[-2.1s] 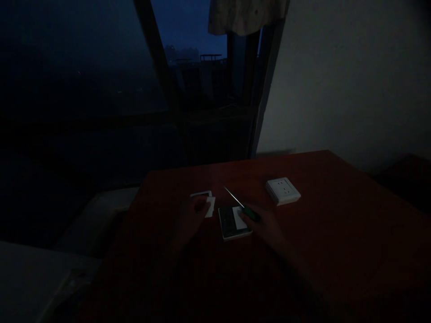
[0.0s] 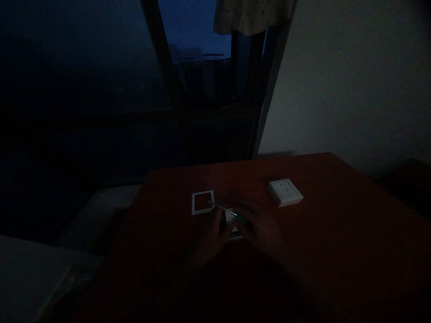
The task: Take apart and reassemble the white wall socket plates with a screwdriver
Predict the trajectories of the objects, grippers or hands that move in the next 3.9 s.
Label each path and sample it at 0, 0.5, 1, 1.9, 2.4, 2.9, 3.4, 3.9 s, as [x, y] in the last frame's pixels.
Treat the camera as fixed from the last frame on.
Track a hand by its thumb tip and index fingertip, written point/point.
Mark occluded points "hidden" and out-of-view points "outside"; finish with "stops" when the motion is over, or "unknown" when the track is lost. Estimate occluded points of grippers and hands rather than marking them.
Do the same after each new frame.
green-handled screwdriver: [233, 214] [231, 214] [229, 215] [250, 202] [251, 201] [253, 200] [249, 202] [250, 201]
white square switch frame: [203, 202] [203, 202] [203, 202] [204, 202] [203, 201] [237, 219] stops
left hand: [232, 224]/[229, 207] [231, 223]/[231, 207] [230, 222]/[232, 208] [210, 209]/[204, 191] [206, 209]/[202, 189] [238, 237]/[233, 204] [240, 239]/[235, 205] [236, 248]/[233, 204]
right hand: [239, 223]/[233, 208] [238, 223]/[231, 209] [237, 222]/[228, 210] [248, 209]/[246, 202] [250, 208]/[248, 212] stops

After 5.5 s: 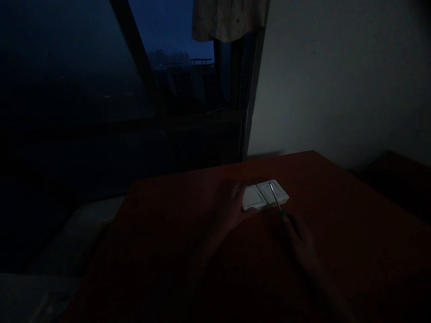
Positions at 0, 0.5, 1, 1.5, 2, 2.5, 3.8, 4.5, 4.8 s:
green-handled screwdriver: [281, 211] [274, 215] [270, 210] stops
left hand: [255, 211]/[247, 186] [228, 227]/[233, 214] [231, 234]/[238, 224] [231, 231]/[237, 224] [216, 219]/[221, 217] [221, 222]/[225, 218] stops
right hand: [283, 218]/[278, 212] [281, 217]/[272, 210] [279, 214]/[273, 208] [269, 220]/[261, 212] [210, 215]/[207, 223] [213, 216]/[213, 228] stops

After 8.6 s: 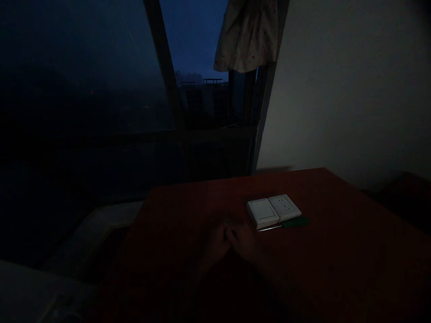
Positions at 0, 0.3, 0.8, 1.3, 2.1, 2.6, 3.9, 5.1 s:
green-handled screwdriver: [283, 225] [283, 225] [283, 225] [283, 225] [283, 225] [283, 225] hidden [252, 216]
square switch base with dark interior: [263, 214] [263, 214] [263, 214] [263, 214] [263, 214] [263, 214] [263, 214] [219, 232]
white square switch frame: [263, 211] [263, 211] [263, 211] [263, 211] [263, 211] [263, 211] [263, 211] [219, 229]
white rectangular switch rocker: [258, 211] [258, 211] [258, 211] [258, 211] [258, 211] [258, 211] [258, 211] [214, 229]
white rectangular switch rocker: [267, 209] [267, 209] [267, 209] [267, 209] [267, 209] [267, 209] [267, 209] [223, 227]
white wall socket: [285, 207] [285, 207] [285, 207] [285, 207] [285, 207] [285, 207] hidden [241, 225]
left hand: [231, 233]/[236, 227] [231, 234]/[236, 228] [231, 233]/[236, 228] [232, 233]/[236, 228] [230, 233]/[236, 227] [238, 238]/[240, 236] [260, 231]/[250, 205] [218, 246]/[217, 216]
right hand: [225, 226]/[223, 237] [225, 226]/[222, 236] [225, 226]/[223, 237] [225, 226]/[222, 236] [225, 226]/[222, 236] [262, 233]/[256, 234] unknown

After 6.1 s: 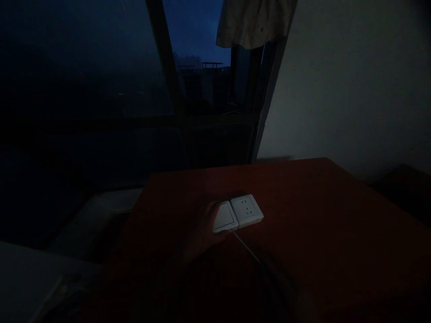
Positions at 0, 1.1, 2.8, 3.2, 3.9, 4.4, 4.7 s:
green-handled screwdriver: [259, 261] [253, 259] [271, 237] [272, 238] [274, 241] [275, 246] [276, 246]
square switch base with dark interior: [224, 219] [226, 223] [232, 239] stops
white square switch frame: [224, 216] [225, 215] [202, 207] stops
white rectangular switch rocker: [220, 217] [221, 218] [225, 236] stops
white rectangular switch rocker: [228, 214] [230, 216] [234, 234] [235, 234] [234, 236] [235, 231] [219, 216]
left hand: [226, 233]/[224, 203] [227, 229]/[226, 202] [238, 251]/[237, 221] [240, 252]/[239, 221] [239, 254]/[238, 224] [238, 248]/[237, 219] [219, 228]/[220, 204]
right hand: [267, 283]/[259, 257] [258, 269]/[251, 256] [292, 245]/[274, 242] unknown

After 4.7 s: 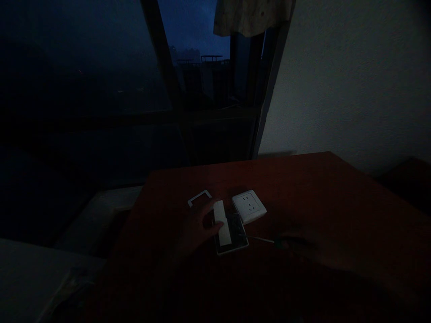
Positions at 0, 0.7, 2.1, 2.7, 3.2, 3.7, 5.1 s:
green-handled screwdriver: [277, 242] [273, 235] hidden [264, 240] [265, 243] [266, 245] [279, 225]
white rectangular switch rocker: [225, 235] [225, 235] [225, 233] [238, 239] hidden hidden [210, 202]
white rectangular switch rocker: [220, 213] [200, 202] stops
left hand: [220, 224]/[220, 201] [212, 226]/[215, 205] [228, 249]/[228, 217] [228, 244]/[229, 218] [265, 308]/[270, 293] unknown
right hand: [284, 244]/[283, 253] [285, 240]/[275, 239] unknown

